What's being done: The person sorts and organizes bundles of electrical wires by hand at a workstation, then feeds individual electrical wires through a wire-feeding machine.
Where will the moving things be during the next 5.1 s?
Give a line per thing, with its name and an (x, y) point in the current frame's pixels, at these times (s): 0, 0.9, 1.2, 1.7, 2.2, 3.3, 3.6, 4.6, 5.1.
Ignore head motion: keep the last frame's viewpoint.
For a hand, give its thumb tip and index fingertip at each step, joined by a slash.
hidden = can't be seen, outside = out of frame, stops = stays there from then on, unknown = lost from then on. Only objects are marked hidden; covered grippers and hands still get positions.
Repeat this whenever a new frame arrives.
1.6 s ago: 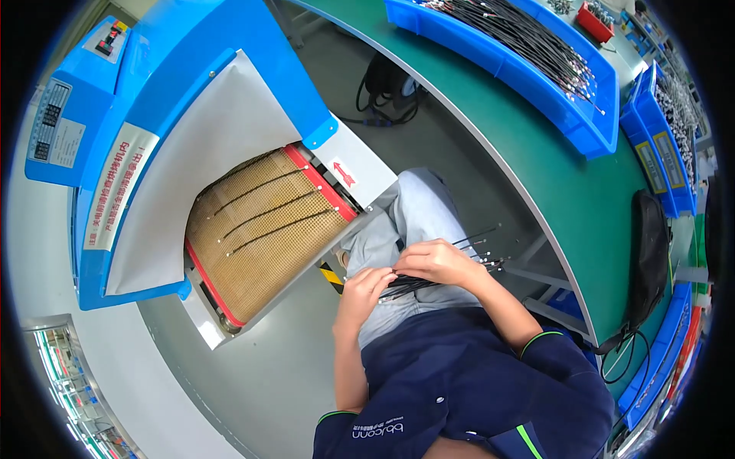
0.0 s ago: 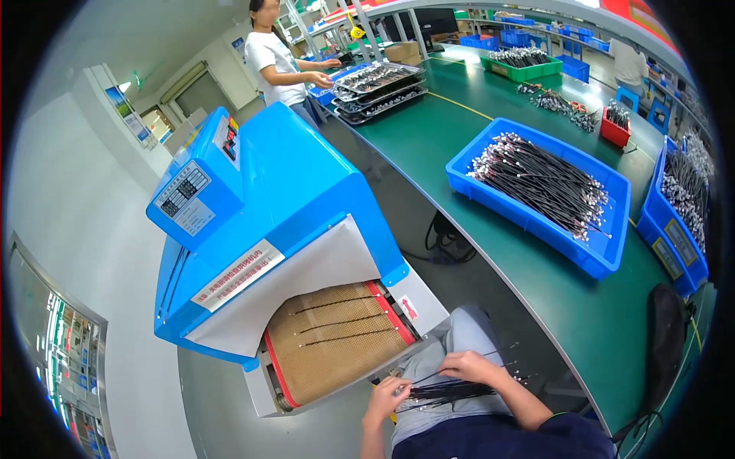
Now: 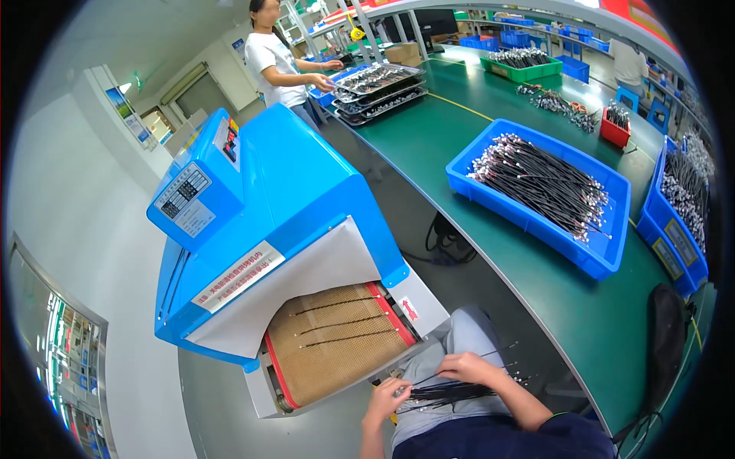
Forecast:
black wire with metal terminals: (448, 369) (423, 367) (421, 366) (413, 372) (409, 375) (348, 343) (352, 346) (353, 332) (353, 332)
black wire with metal terminals: hidden hidden hidden hidden hidden hidden hidden (459, 375) (475, 374)
left hand: (410, 388)/(409, 383) (378, 393)/(375, 391) (373, 396)/(370, 393) (367, 398)/(364, 396) unknown
right hand: (441, 375)/(439, 372) (472, 355)/(471, 351) (473, 353)/(472, 348) (470, 356)/(471, 353) (466, 361)/(468, 359) (405, 343)/(407, 338) (410, 345)/(408, 338) (466, 377)/(469, 373) (442, 389)/(440, 384)

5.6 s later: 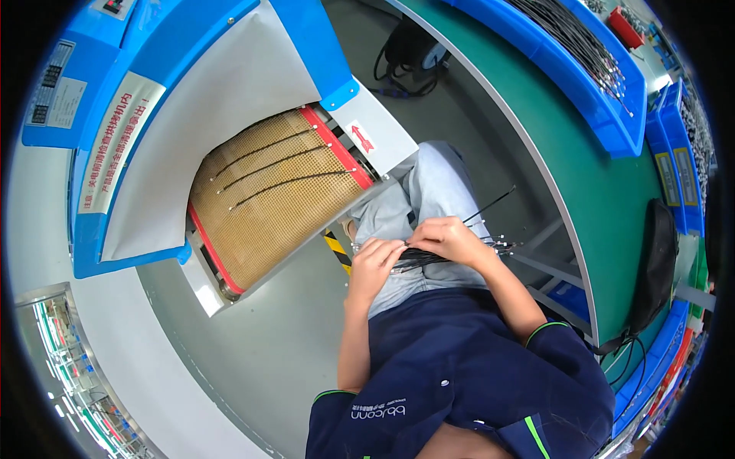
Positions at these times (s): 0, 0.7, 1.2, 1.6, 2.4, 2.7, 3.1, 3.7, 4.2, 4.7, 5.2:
black wire with metal terminals: (457, 224) (458, 230) (425, 234) (405, 227) (384, 237) (374, 236) (290, 217) (294, 193) stops
black wire with metal terminals: hidden hidden hidden hidden hidden hidden hidden hidden (413, 242) (422, 233) (443, 233)
left hand: (403, 249)/(400, 243) (399, 254)/(398, 248) (376, 255)/(376, 249) (330, 261)/(327, 256) (307, 265)/(304, 261) (301, 264)/(298, 260) (242, 214)/(238, 211) (249, 223)/(244, 213) (376, 249)/(375, 235) (373, 253)/(372, 246) (383, 257)/(384, 252)
right hand: (415, 246)/(414, 242) (416, 253)/(415, 247) (434, 241)/(430, 233) (464, 216)/(464, 210) (454, 225)/(455, 221) (448, 228)/(450, 224) (365, 218)/(370, 208) (433, 245)/(435, 233) (437, 248)/(441, 240) (455, 233)/(458, 225) (453, 235)/(447, 227)

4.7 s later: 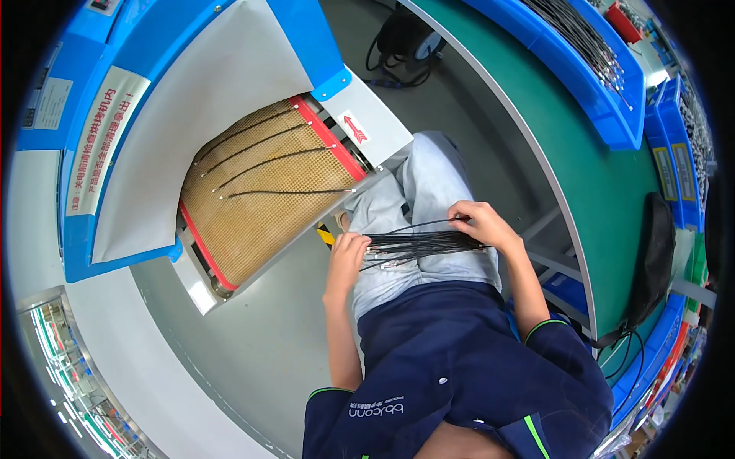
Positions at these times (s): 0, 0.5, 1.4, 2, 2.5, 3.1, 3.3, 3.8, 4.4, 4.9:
black wire with metal terminals: (417, 225) (439, 225) (460, 225) (448, 225) (409, 219) (395, 222) (395, 224) (391, 229) (379, 236) (291, 214)
left hand: (367, 246)/(366, 239) (377, 251)/(378, 245) (397, 253)/(393, 247) (391, 252)/(392, 245) (332, 255)/(329, 250) (314, 261)/(312, 257) (312, 262)/(309, 258) (307, 266)/(305, 263) (297, 266)/(295, 263) (231, 209)/(228, 206)
right hand: (450, 225)/(454, 217) (449, 228)/(443, 219) (412, 249)/(410, 244) (416, 244)/(415, 238) (459, 217)/(457, 209) (461, 209)/(460, 203) (462, 209)/(461, 203) (456, 213)/(458, 209) (452, 223)/(453, 220) (355, 223)/(359, 216)

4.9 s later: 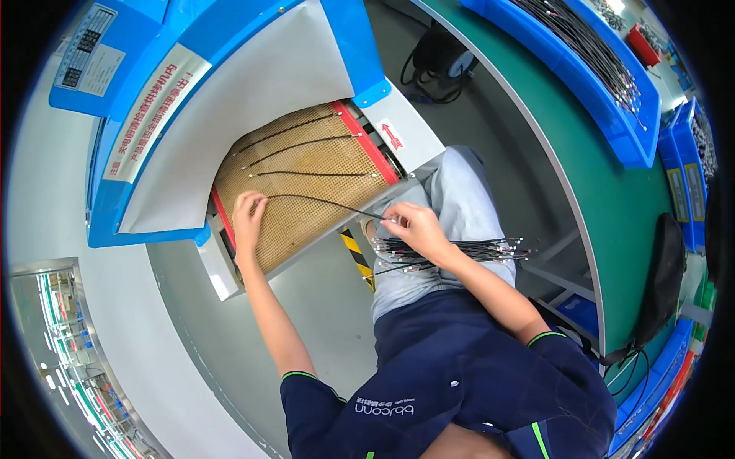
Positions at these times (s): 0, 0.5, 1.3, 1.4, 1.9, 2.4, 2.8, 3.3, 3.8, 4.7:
black wire with metal terminals: (330, 203) (329, 179) stops
black wire with metal terminals: hidden hidden (432, 244) (434, 241) (454, 237) (473, 234) (479, 228) (473, 226) stops
left hand: (264, 201)/(261, 198) (268, 203)/(257, 191) (386, 250)/(386, 244) (387, 253)/(386, 248) (400, 256)/(399, 250) (414, 249)/(413, 243) (418, 254)/(415, 250) (417, 252)/(414, 246) (417, 252)/(416, 245) (410, 252)/(411, 244)
right hand: (384, 225)/(388, 218) (447, 238)/(448, 226) (455, 247)/(455, 240) (457, 245)/(457, 238) (457, 239)/(452, 234) (435, 248)/(431, 242) (431, 253)/(429, 246) (429, 249)/(426, 242) (432, 250)/(428, 244) (436, 246)/(432, 239)

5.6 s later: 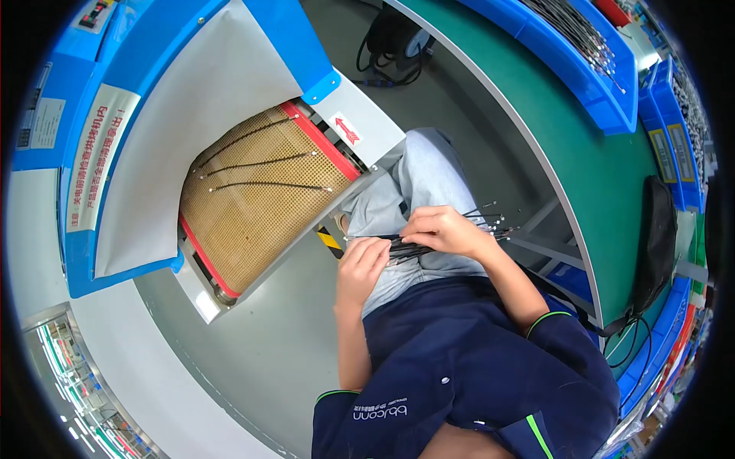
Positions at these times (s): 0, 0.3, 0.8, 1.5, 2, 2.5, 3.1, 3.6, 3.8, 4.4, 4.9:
black wire with metal terminals: (446, 220) (425, 224) (388, 220) (380, 231) (380, 230) (376, 235) (369, 240) (283, 220) (275, 207) (278, 192) (278, 192)
left hand: (386, 249)/(386, 242) (374, 248)/(373, 242) (317, 261)/(313, 257) (308, 262)/(305, 259) (307, 262)/(302, 259) (300, 266)/(296, 263) (296, 270)/(292, 267) (233, 227)/(230, 226) (226, 208)/(223, 206) (298, 231)/(293, 218) (369, 247)/(367, 232)
right hand: (409, 241)/(406, 235) (416, 234)/(407, 228) (453, 201)/(452, 195) (451, 210)/(449, 204) (455, 212)/(451, 207) (451, 220)/(449, 216) (449, 230)/(446, 226) (362, 219)/(364, 210) (345, 219)/(342, 195) (433, 233)/(436, 226) (432, 237)/(433, 230)

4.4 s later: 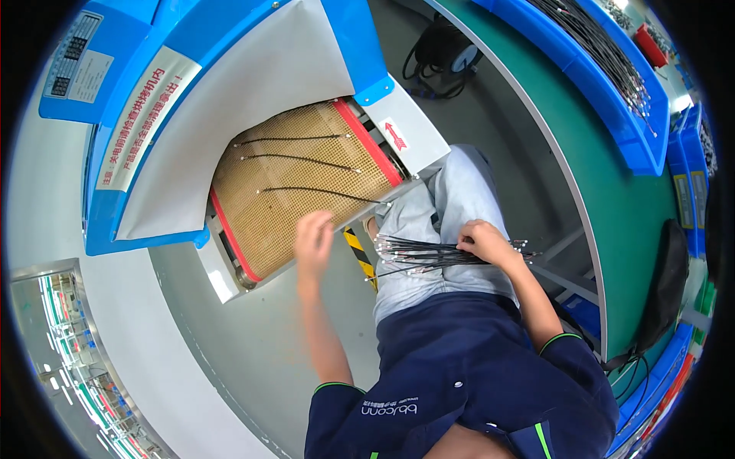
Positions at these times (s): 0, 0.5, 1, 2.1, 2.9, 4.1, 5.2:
black wire with metal terminals: hidden (435, 245) (447, 240) (481, 233) (474, 237) (412, 238) (405, 241)
left hand: (331, 226)/(328, 213) (395, 252)/(396, 237) (383, 252)/(385, 243) (421, 258)/(417, 250) (413, 258)/(414, 251) (332, 261)/(330, 257) (323, 265)/(320, 263)
right hand: (459, 247)/(463, 241) (458, 251)/(459, 244) (471, 245)/(470, 239) (436, 255)/(436, 249) (439, 253)/(439, 246) (488, 223)/(482, 217) (478, 232)/(479, 227)

